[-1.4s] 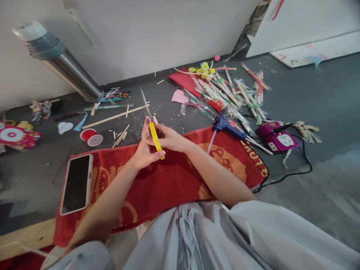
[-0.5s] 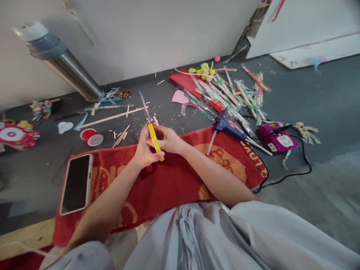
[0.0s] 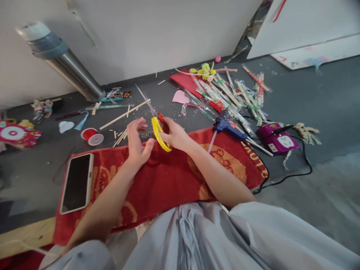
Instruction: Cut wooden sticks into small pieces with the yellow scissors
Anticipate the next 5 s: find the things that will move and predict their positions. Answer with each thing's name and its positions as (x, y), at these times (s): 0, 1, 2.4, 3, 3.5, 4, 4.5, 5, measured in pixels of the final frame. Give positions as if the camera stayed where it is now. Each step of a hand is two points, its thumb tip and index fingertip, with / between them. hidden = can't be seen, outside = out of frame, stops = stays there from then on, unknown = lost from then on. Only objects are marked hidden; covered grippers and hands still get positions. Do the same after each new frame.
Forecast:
yellow-handled scissors: (156, 121) (154, 128) (156, 129) (155, 125) (152, 128) (153, 127) (151, 127) (153, 125)
long wooden stick: (124, 115) (132, 132) (130, 132) (121, 120) (115, 122) (115, 120) (113, 121) (116, 115)
left hand: (154, 142)/(143, 120) (137, 125)/(143, 124) (135, 130)/(140, 121) (159, 146)/(149, 122) (163, 154)/(154, 121) (166, 153)/(158, 121) (163, 154)/(153, 122) (164, 154)/(152, 118)
right hand: (153, 134)/(157, 127) (152, 139)/(155, 124) (155, 136)/(158, 125) (148, 132)/(155, 135) (145, 139)/(149, 138) (146, 142)/(154, 141) (145, 142)/(153, 142) (149, 136)/(153, 135)

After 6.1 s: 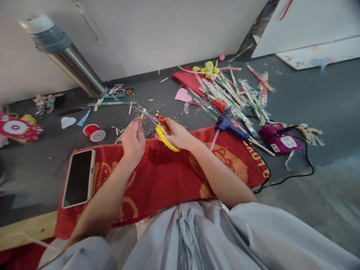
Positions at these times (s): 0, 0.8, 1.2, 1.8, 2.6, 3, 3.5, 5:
long wooden stick: (135, 130) (137, 130) (137, 129) (137, 129) (115, 122) (115, 122) (113, 119) (133, 128)
left hand: (140, 124)/(144, 119) (141, 127)/(145, 119) (141, 125)/(145, 120) (140, 125)/(144, 120) (174, 158)/(154, 118) (177, 154)/(161, 115) (175, 152)/(158, 119) (137, 124)/(141, 120)
right hand: (154, 135)/(158, 127) (156, 133)/(160, 121) (156, 132)/(162, 123) (155, 132)/(162, 124) (145, 132)/(152, 138) (145, 142)/(152, 139) (142, 140)/(152, 138) (151, 134)/(159, 125)

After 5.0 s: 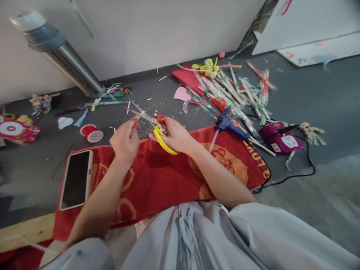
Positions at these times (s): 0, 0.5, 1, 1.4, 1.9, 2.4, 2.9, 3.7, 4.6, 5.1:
long wooden stick: (130, 128) (134, 129) (134, 129) (133, 128) (132, 128) (132, 128) (132, 128) (133, 128) (134, 126) (110, 123)
left hand: (134, 125)/(138, 121) (139, 126)/(142, 122) (139, 126)/(142, 121) (137, 126)/(142, 120) (136, 125)/(142, 118) (136, 125)/(142, 123) (137, 125)/(141, 119) (136, 127)/(142, 120) (139, 127)/(139, 118) (162, 154)/(152, 118)
right hand: (149, 135)/(157, 125) (146, 139)/(157, 123) (147, 137)/(157, 122) (148, 136)/(157, 122) (150, 134)/(157, 122) (149, 136)/(158, 121) (148, 136)/(159, 122) (150, 134)/(160, 129) (150, 132)/(160, 129) (143, 132)/(152, 140)

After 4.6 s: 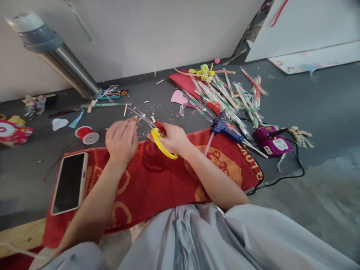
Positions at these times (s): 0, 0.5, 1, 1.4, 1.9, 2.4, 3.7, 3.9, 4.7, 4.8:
long wooden stick: (130, 128) (107, 125) (109, 122) (113, 115) (116, 113) (114, 114) (114, 110) (116, 112) (129, 130) (129, 130)
left hand: (136, 130)/(136, 120) (158, 156)/(149, 121) (170, 159)/(156, 118) (170, 159)/(166, 122) (163, 162)/(161, 120) (161, 162)/(160, 120) (156, 161)/(158, 119) (154, 160)/(151, 119) (135, 126)/(134, 125) (135, 126)/(134, 127)
right hand: (147, 135)/(157, 131) (139, 135)/(149, 142) (142, 137)/(148, 139) (137, 143)/(147, 139) (138, 155)/(141, 144) (137, 154)/(145, 142) (136, 145)/(144, 132) (139, 141)/(146, 131) (150, 135)/(156, 127) (149, 135)/(155, 125)

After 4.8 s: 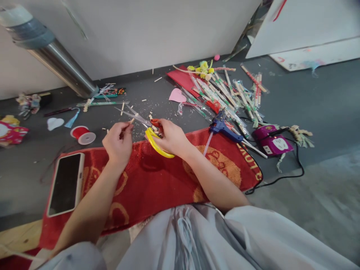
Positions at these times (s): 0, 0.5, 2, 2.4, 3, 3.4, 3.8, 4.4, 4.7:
long wooden stick: (125, 130) (127, 131) (107, 130) (104, 135) (103, 134) (116, 125) (126, 129) stops
left hand: (131, 126)/(131, 127) (133, 125)/(135, 127) (164, 160)/(148, 123) (166, 161)/(146, 124) (165, 160)/(146, 125) (148, 148)/(134, 127) (134, 128)/(132, 120) (127, 130)/(131, 123) (128, 126)/(133, 125)
right hand: (146, 136)/(152, 125) (141, 140)/(151, 124) (136, 134)/(145, 138) unknown

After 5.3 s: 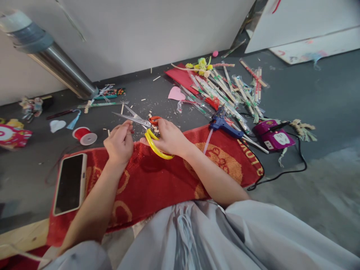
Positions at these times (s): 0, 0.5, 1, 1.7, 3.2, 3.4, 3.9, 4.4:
yellow-handled scissors: (148, 129) (149, 128) (153, 123) (145, 131) (153, 127) (152, 129) stops
long wooden stick: (126, 129) (126, 128) (110, 121) (99, 136) (129, 128) (127, 131) stops
left hand: (129, 127)/(135, 129) (133, 130)/(131, 120) (159, 149)/(149, 122) (168, 158)/(148, 125) (137, 130)/(134, 117) (136, 130)/(136, 120) (133, 131)/(135, 125) (131, 132)/(135, 126)
right hand: (138, 142)/(151, 127) (142, 135)/(154, 127) (142, 124)/(151, 136) (134, 137)/(142, 141) (148, 131)/(158, 130) (148, 134)/(157, 131) (149, 135)/(156, 130) (148, 136)/(160, 133)

